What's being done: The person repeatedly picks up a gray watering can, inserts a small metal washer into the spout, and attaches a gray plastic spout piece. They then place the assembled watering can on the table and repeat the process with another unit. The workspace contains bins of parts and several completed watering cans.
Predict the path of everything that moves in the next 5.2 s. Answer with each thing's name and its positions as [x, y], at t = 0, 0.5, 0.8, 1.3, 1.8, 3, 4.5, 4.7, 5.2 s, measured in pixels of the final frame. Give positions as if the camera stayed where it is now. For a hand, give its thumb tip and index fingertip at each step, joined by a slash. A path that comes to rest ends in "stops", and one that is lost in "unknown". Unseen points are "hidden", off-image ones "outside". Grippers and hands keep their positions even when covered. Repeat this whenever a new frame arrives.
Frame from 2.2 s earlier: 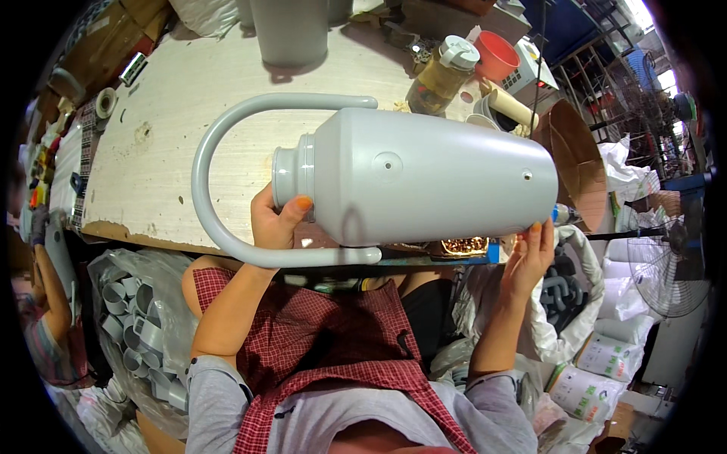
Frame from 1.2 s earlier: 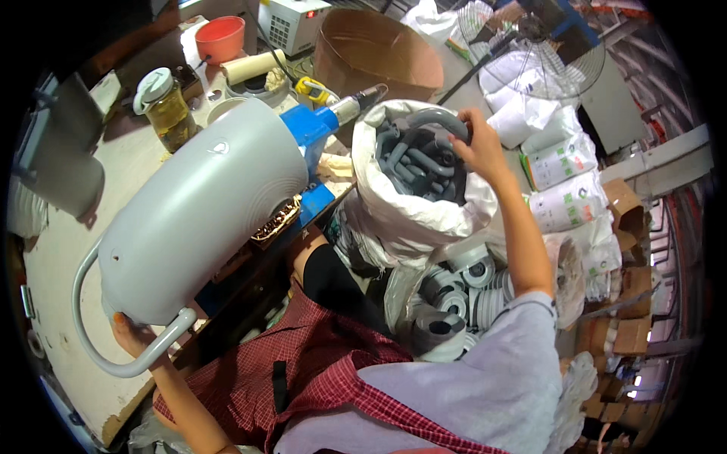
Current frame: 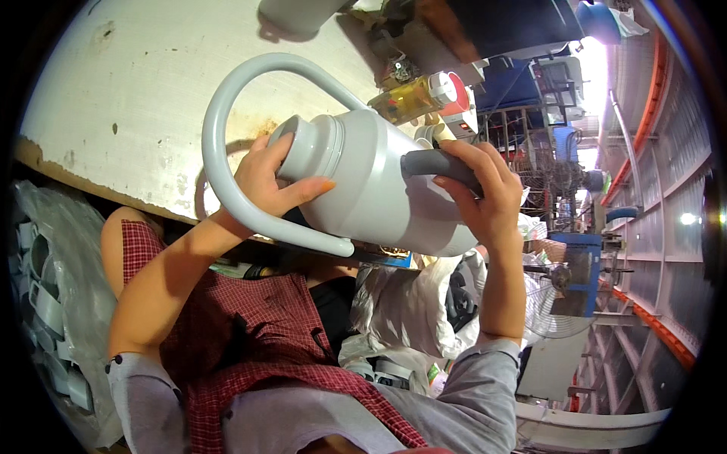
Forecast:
gray plastic can body with loop handle: [381, 184] [380, 182] [377, 185] [376, 183] [387, 189] [189, 196] [176, 189] [194, 185] [290, 195]
dark gray curved handle: [449, 165] [455, 165] [445, 165] [446, 164] [445, 157] [115, 86] [89, 67] [110, 57] [232, 67]
left hand: [326, 192]/[308, 145] [330, 192]/[310, 145] [331, 191]/[314, 147] [330, 192]/[317, 160] [311, 146]/[308, 153] [30, 257]/[45, 225] [28, 269]/[44, 233] [33, 255]/[50, 223] [49, 190]/[81, 160]
right hand: [440, 181]/[450, 145] [443, 178]/[457, 144] [437, 179]/[448, 145] [434, 177]/[441, 145] [421, 178]/[436, 144] [404, 176]/[406, 169] [387, 224]/[393, 216] [418, 175]/[427, 165] [416, 218]/[426, 198]

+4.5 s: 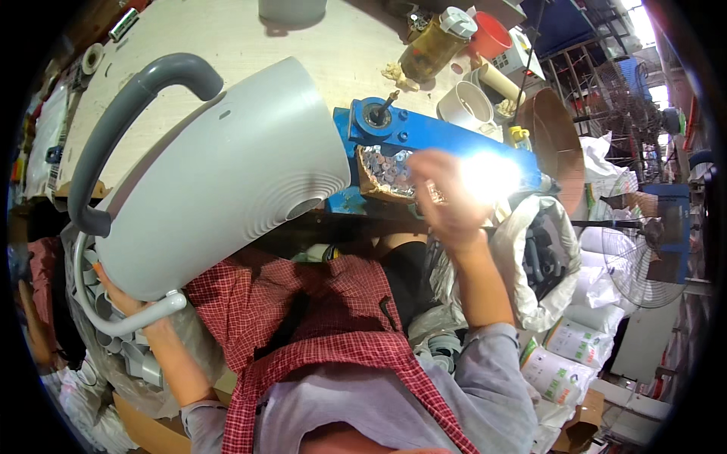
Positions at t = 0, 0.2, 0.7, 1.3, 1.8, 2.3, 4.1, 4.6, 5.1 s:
gray plastic can body with loop handle: [227, 182] [243, 175] [292, 164] [298, 149] [298, 139] [293, 146] [209, 262] [188, 233] [155, 206]
dark gray curved handle: [119, 113] [134, 100] [238, 70] [254, 41] [193, 58] [210, 43] [122, 220] [91, 184] [73, 184]
round gray base cap: hidden hidden hidden hidden hidden hidden [342, 212] [278, 186] [290, 104]
left hand: [98, 266]/[112, 239] [102, 256]/[116, 230] [106, 204]/[131, 177] [129, 164]/[154, 156] [130, 151]/[161, 148] [127, 175]/[148, 154] [107, 307]/[115, 286] [94, 312]/[103, 292] [69, 318]/[75, 294]
right hand: [419, 171]/[416, 159] [429, 107]/[424, 90] [436, 154]/[445, 131] [455, 84]/[478, 62] [407, 75]/[398, 36] [394, 82]/[394, 55] [351, 322]/[396, 262] [273, 341]/[242, 300] [195, 52]/outside

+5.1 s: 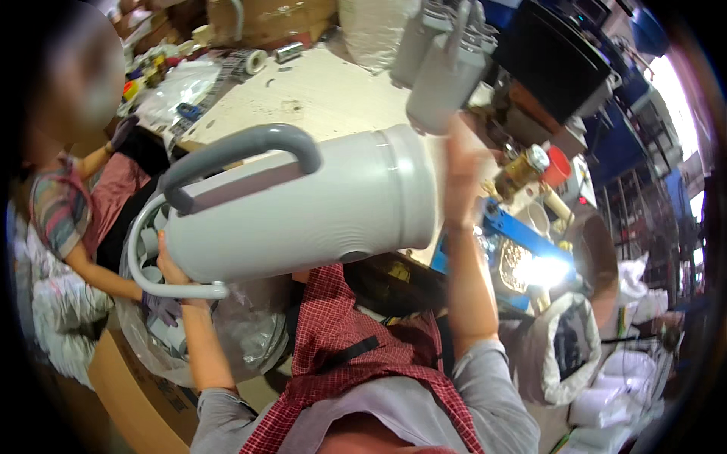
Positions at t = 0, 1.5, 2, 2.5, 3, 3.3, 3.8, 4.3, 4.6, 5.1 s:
gray plastic can body with loop handle: [290, 210] [258, 96] [258, 96] [258, 96] [258, 96] [258, 96] hidden hidden hidden hidden
gray plastic can body with loop handle: [446, 82] [392, 189] [372, 324] [399, 304] [363, 292] [336, 277] [333, 221] [340, 213] [222, 79] [244, 94]
dark gray curved handle: [236, 145] [310, 75] [310, 75] [310, 75] [310, 75] [310, 75] hidden hidden hidden hidden
round gray base cap: [411, 187] [269, 147] [269, 147] [269, 147] [269, 147] [269, 147] hidden hidden hidden hidden
left hand: [158, 233]/[178, 222] [319, 243]/[318, 233] [267, 196]/[279, 184] [427, 254]/[410, 236] [348, 214]/[326, 217] [271, 194]/[272, 201] [239, 211]/[241, 194] [227, 228]/[240, 214] [184, 157]/[193, 144] [208, 153]/[224, 142]
right hand: [483, 153]/[448, 110] [520, 55]/[490, 53] [441, 210]/[405, 181] [510, 267]/[512, 263] [518, 268]/[517, 260] [501, 199]/[503, 198] [494, 199]/[498, 200] [482, 253]/[478, 244] [484, 248]/[482, 246] [513, 266]/[515, 254]

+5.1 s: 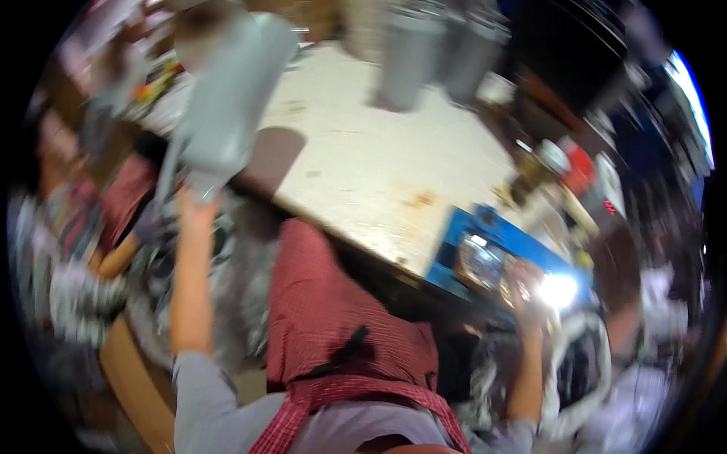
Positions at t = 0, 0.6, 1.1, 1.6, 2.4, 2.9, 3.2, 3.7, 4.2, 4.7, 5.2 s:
gray plastic can body with loop handle: [233, 100] [340, 189] [354, 207] [485, 227] [505, 229] [509, 239] [473, 224] [483, 230] [502, 223] [495, 219] [492, 218]
dark gray curved handle: hidden hidden hidden hidden hidden hidden hidden [629, 331] [558, 201] [533, 189] [525, 193]
left hand: [196, 160]/[213, 149] [214, 195]/[229, 183] [217, 198]/[233, 184] [380, 191]/[377, 208] [423, 193]/[415, 214] [390, 174]/[404, 182] [380, 167]/[392, 173] [394, 176]/[402, 187] [439, 195]/[443, 209] [443, 198]/[436, 213] [443, 199]/[438, 213]
right hand: [516, 281]/[517, 268] [508, 208]/[510, 201] [504, 214]/[508, 206] [566, 289]/[565, 281] [581, 285]/[575, 278] [567, 279]/[565, 269] [562, 330]/[561, 343] [630, 336]/[638, 314] [551, 215]/[553, 191] [524, 202]/[528, 184] [520, 205]/[526, 192]

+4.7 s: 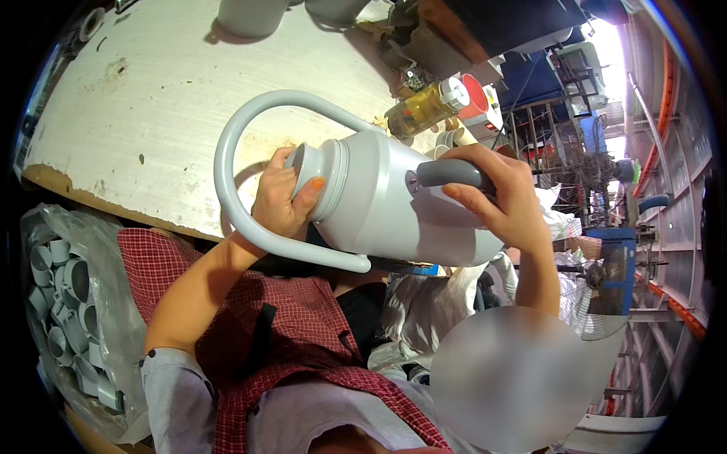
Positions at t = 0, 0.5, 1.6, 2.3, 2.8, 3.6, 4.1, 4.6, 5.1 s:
gray plastic can body with loop handle: [398, 201] [394, 200] [388, 204] [219, 206] [153, 228] [207, 233] [187, 231] [207, 230] [237, 226]
dark gray curved handle: [460, 173] [446, 173] [416, 149] [163, 62] [35, 166] [98, 125] [80, 126] [107, 126] [177, 105]
left hand: [323, 182]/[313, 195] [324, 184]/[316, 194] [294, 155]/[288, 170] [59, 278]/[79, 248] [67, 340]/[65, 303] [79, 314]/[87, 280] [74, 312]/[75, 288] [75, 306]/[88, 277] [66, 288]/[84, 247]
right hand: [448, 191]/[451, 163] [440, 193]/[444, 168] [395, 176]/[408, 121] [434, 229]/[432, 216] [437, 225]/[432, 216] [394, 201]/[396, 190] [365, 232]/[368, 227] [425, 238]/[435, 236] [426, 219]/[440, 204]

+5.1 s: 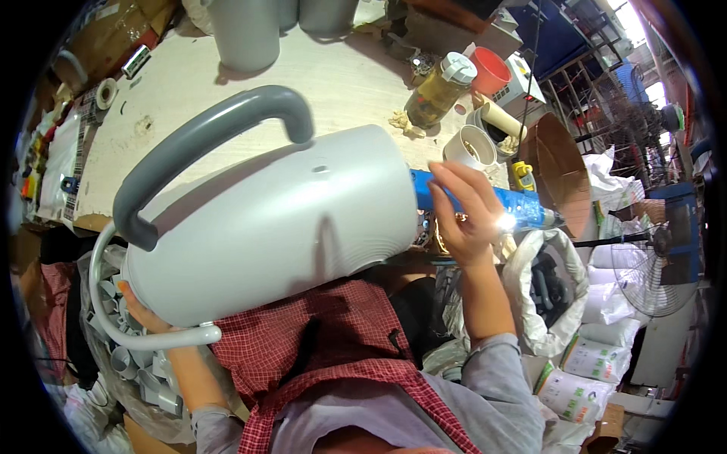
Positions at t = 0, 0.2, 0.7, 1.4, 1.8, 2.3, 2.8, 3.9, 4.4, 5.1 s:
gray plastic can body with loop handle: [273, 227] [315, 210] [316, 209] [309, 208] [298, 210] [271, 189] [185, 223] [271, 311] [224, 310] [52, 236]
dark gray curved handle: [199, 134] [274, 121] [283, 122] [236, 134] [327, 106] [340, 129] hidden [162, 233] [119, 230] [65, 135]
round gray base cap: hidden hidden hidden hidden hidden hidden hidden [398, 287] [357, 318] [155, 231]
left hand: [119, 289]/[136, 257] [140, 258]/[168, 229] [157, 232]/[186, 228] [145, 220]/[175, 211] [143, 216]/[166, 206] [157, 201]/[182, 197] [133, 273]/[158, 258] [152, 364]/[165, 344] [130, 379]/[133, 357] unknown
right hand: [434, 183]/[438, 163] [450, 211]/[458, 196] [469, 173]/[492, 136] [412, 151]/[410, 103] [385, 149]/[381, 109] [386, 181]/[390, 145] [487, 411]/[494, 412] [398, 363]/[415, 299] [361, 390]/[366, 327] [188, 83]/[212, 51]

